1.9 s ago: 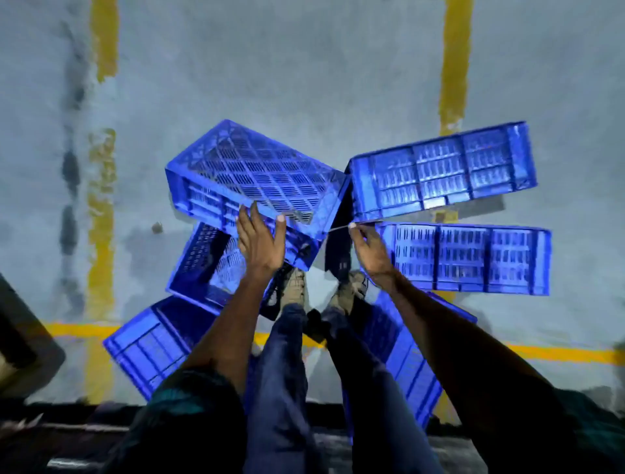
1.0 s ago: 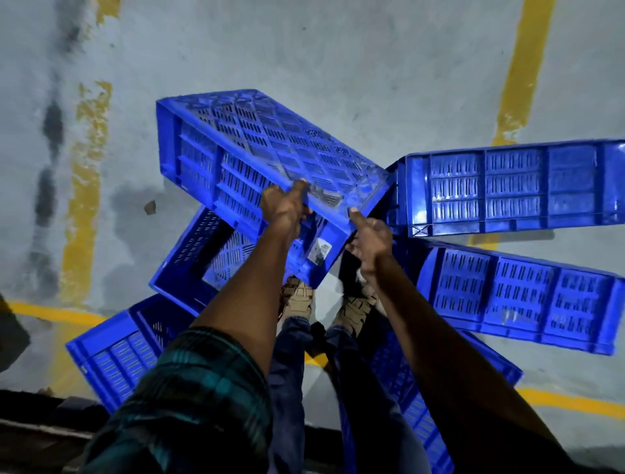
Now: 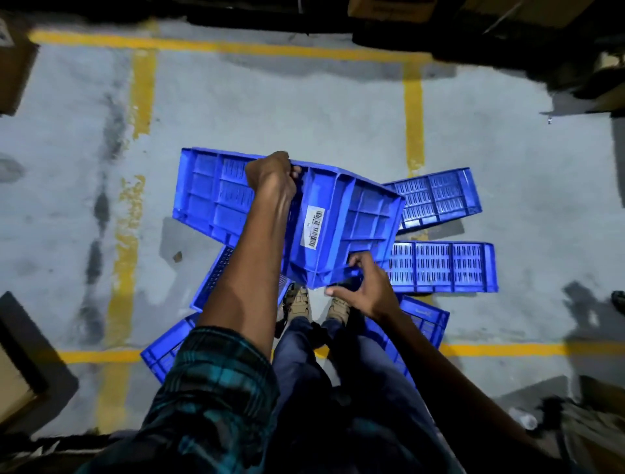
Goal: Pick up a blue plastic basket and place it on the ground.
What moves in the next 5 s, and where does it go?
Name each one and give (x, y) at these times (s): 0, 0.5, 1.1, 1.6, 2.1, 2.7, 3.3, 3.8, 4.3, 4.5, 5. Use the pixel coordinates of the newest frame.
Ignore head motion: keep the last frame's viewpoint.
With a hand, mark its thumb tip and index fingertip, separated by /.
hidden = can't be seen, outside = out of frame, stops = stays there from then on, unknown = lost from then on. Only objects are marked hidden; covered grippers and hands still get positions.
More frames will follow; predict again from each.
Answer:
blue plastic basket with lattice bottom: (293, 215) (319, 199) (331, 206) (327, 154) (330, 134) (345, 84) outside outside outside outside (340, 73)
left hand: (283, 168)/(283, 164) (275, 135)/(284, 129) (279, 145)/(281, 141) (227, 163)/(181, 152) (168, 118)/(186, 140) (167, 4)/(170, 40) outside outside outside outside (294, 21)/(282, 34)
right hand: (328, 288)/(350, 267) (345, 250)/(378, 246) (402, 203)/(441, 226) (517, 167)/(528, 219) (577, 105)/(573, 165) (544, 45)/(573, 52) outside outside outside outside (385, 37)/(398, 41)

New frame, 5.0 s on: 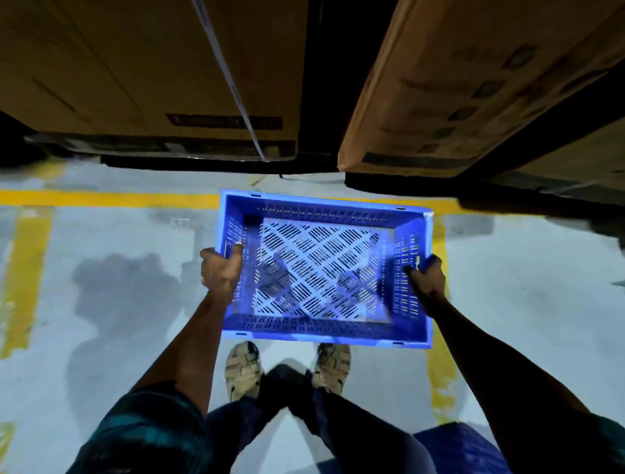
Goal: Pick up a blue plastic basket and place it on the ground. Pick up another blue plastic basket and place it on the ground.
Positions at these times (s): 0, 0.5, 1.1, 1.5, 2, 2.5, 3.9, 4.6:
blue plastic basket with lattice bottom: (325, 269) (322, 266) (317, 262) stops
blue plastic basket with lattice bottom: (459, 450) (459, 450) (459, 450) (459, 450) (459, 450) (459, 450) (431, 466) outside
left hand: (239, 244)/(220, 256) (255, 250)/(239, 255) (272, 256)/(256, 248) (338, 356)/(339, 338) outside outside outside outside
right hand: (401, 266)/(421, 263) (385, 259)/(400, 256) (379, 272)/(398, 257) (433, 399)/(463, 374) unknown

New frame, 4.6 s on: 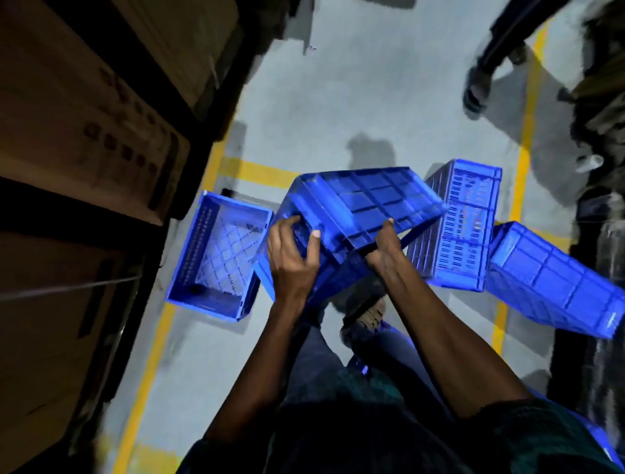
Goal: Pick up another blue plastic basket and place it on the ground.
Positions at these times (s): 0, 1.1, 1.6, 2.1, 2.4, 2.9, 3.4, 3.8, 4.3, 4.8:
blue plastic basket with lattice bottom: (342, 225) (213, 308) (184, 295) (149, 255) (205, 253) (227, 260) (215, 268) (209, 256) (204, 255) (201, 260)
left hand: (312, 234)/(299, 227) (216, 343)/(205, 360) (154, 316)/(138, 342) (92, 198)/(65, 278) (80, 265)/(98, 329) (122, 398)/(147, 401) (156, 359)/(158, 367) (168, 322)/(164, 330) (170, 316)/(170, 325) (191, 325)/(186, 333)
right hand: (385, 217)/(364, 225) (246, 240)/(233, 268) (286, 253)/(288, 257) (270, 202)/(283, 204) unknown

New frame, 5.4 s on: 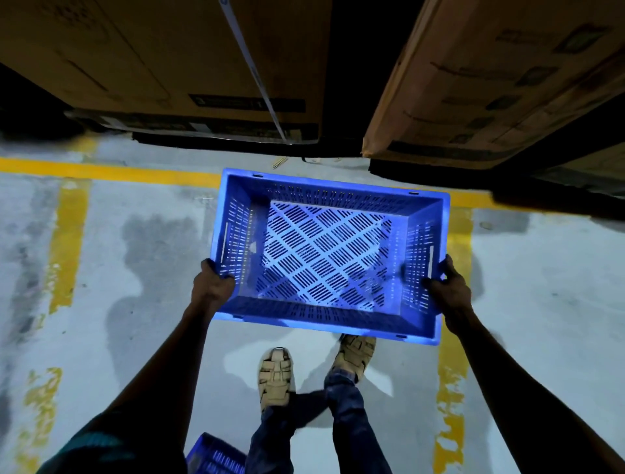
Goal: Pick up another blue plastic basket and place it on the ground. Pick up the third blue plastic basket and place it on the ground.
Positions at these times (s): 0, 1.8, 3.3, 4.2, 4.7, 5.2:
blue plastic basket with lattice bottom: (330, 256) (343, 251) (322, 186) stops
left hand: (230, 278)/(215, 268) (245, 279)/(232, 266) outside outside outside outside
right hand: (425, 281)/(432, 268) (451, 290)/(449, 278) outside outside outside outside

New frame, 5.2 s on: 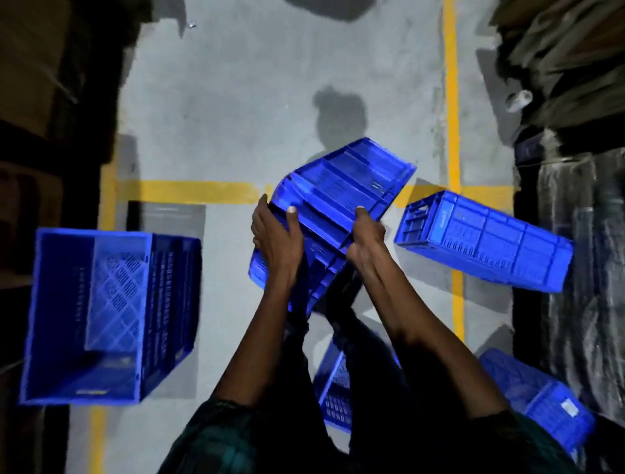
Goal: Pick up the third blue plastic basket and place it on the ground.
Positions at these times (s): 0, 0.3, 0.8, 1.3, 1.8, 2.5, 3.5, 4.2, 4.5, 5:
blue plastic basket with solid bottom: (332, 215) (227, 244) outside outside outside outside outside (16, 347) (19, 345) (28, 349)
left hand: (286, 213)/(262, 201) (201, 283)/(192, 275) (69, 405)/(67, 436) unknown
right hand: (354, 207)/(351, 220) (306, 219)/(295, 219) (197, 289)/(167, 303) outside/(92, 466) (131, 328)/(137, 324) (51, 281)/(55, 281) outside outside/(2, 243) (5, 245)/(13, 248) (18, 255)/(14, 258)

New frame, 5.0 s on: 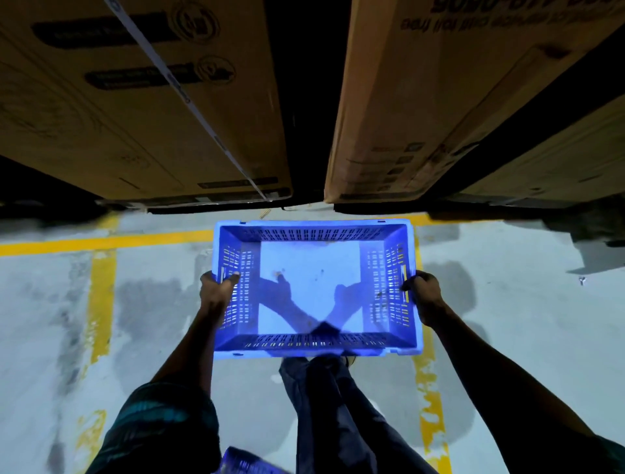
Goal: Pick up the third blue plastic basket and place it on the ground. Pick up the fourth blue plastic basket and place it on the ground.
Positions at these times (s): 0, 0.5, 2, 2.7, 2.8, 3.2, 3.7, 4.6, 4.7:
blue plastic basket with solid bottom: (315, 288) (317, 273) (314, 267) stops
blue plastic basket with lattice bottom: (249, 462) (249, 462) (249, 462) (249, 462) (249, 462) (249, 462) (249, 462) outside outside
left hand: (241, 274)/(225, 277) (241, 264)/(228, 260) (240, 325)/(224, 329) (289, 319)/(258, 309) (314, 330)/(294, 310) (386, 466)/(385, 435) outside outside outside
right hand: (406, 292)/(401, 284) (405, 288)/(405, 277) (379, 332)/(404, 305) (389, 345)/(407, 338) (389, 368)/(407, 361) outside outside outside outside

